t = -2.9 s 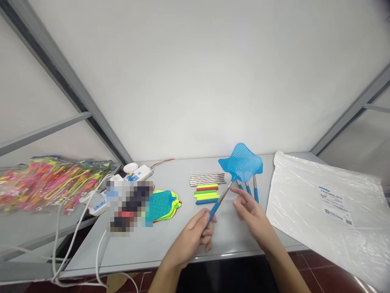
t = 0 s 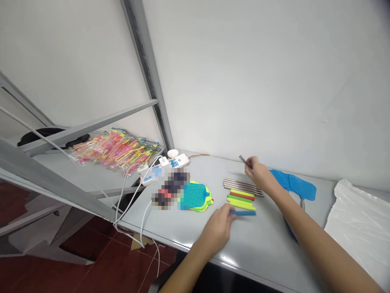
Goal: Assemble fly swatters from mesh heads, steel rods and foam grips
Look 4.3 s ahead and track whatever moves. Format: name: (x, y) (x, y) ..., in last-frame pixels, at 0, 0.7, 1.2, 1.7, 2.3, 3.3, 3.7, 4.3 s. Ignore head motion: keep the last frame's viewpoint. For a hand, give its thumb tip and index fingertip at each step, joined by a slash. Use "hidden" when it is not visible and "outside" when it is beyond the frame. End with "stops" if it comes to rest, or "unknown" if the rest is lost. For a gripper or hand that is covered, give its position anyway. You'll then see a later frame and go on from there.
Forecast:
blue foam grip: (243, 213) (235, 215) (238, 217) (240, 216) (242, 219) (257, 238) (253, 226) hidden
telescopic steel rod: (247, 164) (278, 209) (289, 219) (291, 219) (294, 219) (289, 220) (277, 204) (245, 203)
left hand: (233, 216)/(236, 215) (233, 214)/(231, 226) (238, 215)/(233, 226) (239, 215)/(234, 227) (242, 218)/(235, 229) (255, 237)/(254, 255) (250, 226)/(250, 245) (239, 218)/(240, 236)
right hand: (246, 166)/(246, 165) (267, 206)/(269, 217) (259, 217)/(254, 211) (261, 216)/(257, 212) (259, 217)/(257, 215) (311, 193)/(301, 205) (290, 178)/(282, 195) (253, 180)/(248, 196)

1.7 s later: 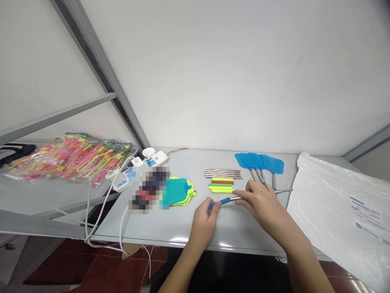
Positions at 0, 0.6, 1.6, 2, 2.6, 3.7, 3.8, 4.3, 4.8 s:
blue foam grip: (220, 203) (222, 205) (235, 219) (230, 210) hidden (155, 247) (162, 242) (215, 239) hidden
telescopic steel rod: (262, 195) (264, 195) (258, 197) (247, 185) (218, 190) (153, 207) (160, 200) (223, 195) (239, 208)
blue mesh swatter head: (175, 190) (175, 190) (175, 190) (175, 190) (175, 190) (181, 187) (181, 186) (261, 176) (273, 184)
left hand: (219, 202)/(215, 213) (222, 204)/(217, 215) (232, 219)/(233, 234) (226, 210)/(228, 227) (214, 205)/(218, 222) (154, 212)/(162, 223) (160, 207)/(169, 217) (221, 206)/(227, 221) (235, 219)/(239, 219)
right hand: (238, 198)/(234, 196) (236, 200)/(235, 198) (272, 170)/(265, 182) (254, 159)/(249, 176) (222, 166)/(219, 183) (181, 181)/(188, 179) (181, 180)/(189, 180) (268, 179)/(270, 183) (276, 189)/(271, 195)

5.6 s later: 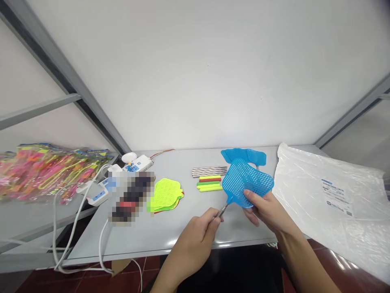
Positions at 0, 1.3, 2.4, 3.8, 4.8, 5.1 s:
telescopic steel rod: (221, 212) (258, 211) (279, 165) (301, 157) (284, 160) (281, 172)
blue mesh swatter head: (246, 183) (308, 170) (350, 138) hidden (359, 109) (357, 133)
left hand: (220, 217)/(223, 228) (238, 231)/(231, 247) (239, 177)/(238, 187) (221, 188)/(216, 197) (225, 189)/(225, 200) (223, 191)/(220, 202)
right hand: (244, 190)/(248, 200) (288, 178)/(301, 201) (255, 176)/(248, 179) (284, 159)/(274, 167) (242, 174)/(227, 173) (305, 158)/(290, 154)

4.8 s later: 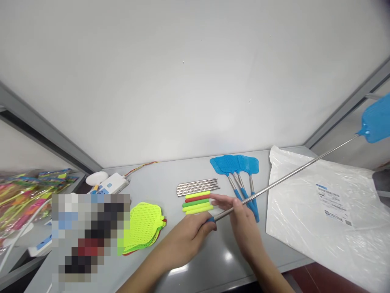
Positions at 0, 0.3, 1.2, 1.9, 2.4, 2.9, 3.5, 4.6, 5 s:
blue foam grip: (210, 221) (209, 221) (200, 216) (227, 221) (249, 224) (259, 206) (255, 203) hidden hidden
telescopic steel rod: (283, 179) (280, 192) (245, 196) (217, 202) (249, 184) (252, 179) (251, 181) (251, 181) hidden
blue mesh swatter head: (378, 120) (375, 149) (303, 161) (249, 175) (247, 152) (246, 162) (250, 166) stops
left hand: (214, 220)/(215, 232) (212, 221)/(210, 234) (205, 216)/(207, 228) (208, 212)/(209, 226) (219, 219)/(226, 224) (212, 212)/(213, 221) (209, 214)/(210, 219) (240, 222)/(239, 216) (188, 229)/(189, 230)
right hand: (234, 198)/(216, 196) (305, 171)/(287, 168) (302, 171)/(292, 172) (243, 192)/(235, 206) (244, 192)/(242, 204) (249, 176)/(250, 174) (253, 181)/(251, 181) (250, 197)/(247, 192) (214, 189)/(213, 191)

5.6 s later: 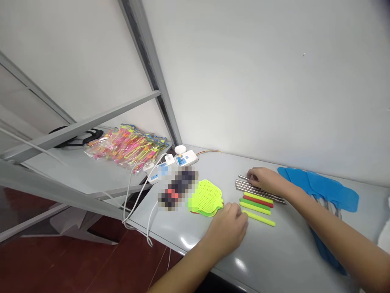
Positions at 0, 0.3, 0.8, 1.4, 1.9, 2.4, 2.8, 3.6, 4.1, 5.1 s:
neon yellow foam grip: (259, 218) (259, 228) (253, 231) (251, 244) (250, 234) (249, 230) (237, 253) (183, 236) (235, 225) (252, 238)
telescopic steel rod: (259, 182) (265, 169) (349, 263) (338, 274) (264, 231) (263, 226) (246, 240) (183, 205) (235, 206) (257, 218)
neon yellow mesh swatter head: (207, 197) (207, 197) (207, 197) (207, 197) (207, 197) (207, 197) (207, 197) (204, 201) (307, 203) (286, 195)
left hand: (245, 223)/(245, 222) (247, 225)/(248, 223) (234, 231)/(238, 233) (247, 252)/(252, 246) (244, 239)/(248, 248) (244, 234)/(239, 243) (238, 257)/(235, 270) (181, 216)/(189, 232) (238, 228)/(239, 233) (262, 239)/(255, 241)
right hand: (251, 179)/(249, 181) (257, 167)/(255, 165) (310, 256)/(291, 237) (308, 266)/(280, 249) (265, 226)/(252, 215) (274, 218)/(278, 226) (249, 234)/(253, 238) (215, 220)/(203, 212) (295, 198)/(288, 191) (304, 210)/(301, 221)

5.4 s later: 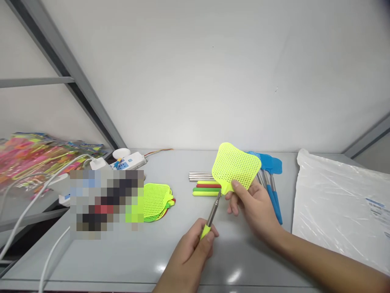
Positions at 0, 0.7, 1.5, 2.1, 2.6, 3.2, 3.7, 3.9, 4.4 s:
telescopic steel rod: (214, 210) (217, 212) (204, 227) (201, 255) (256, 234) (341, 287) hidden hidden hidden
neon yellow mesh swatter head: (236, 167) (240, 165) (228, 168) (219, 200) (305, 158) hidden hidden hidden hidden
left hand: (214, 230)/(216, 240) (217, 232)/(219, 242) (199, 239)/(202, 274) (207, 257)/(207, 282) (238, 286)/outside outside unknown
right hand: (234, 180)/(232, 184) (237, 180)/(237, 183) (219, 191)/(224, 196) (210, 231)/(215, 241) (269, 211)/(259, 224) (368, 280)/(321, 267) unknown

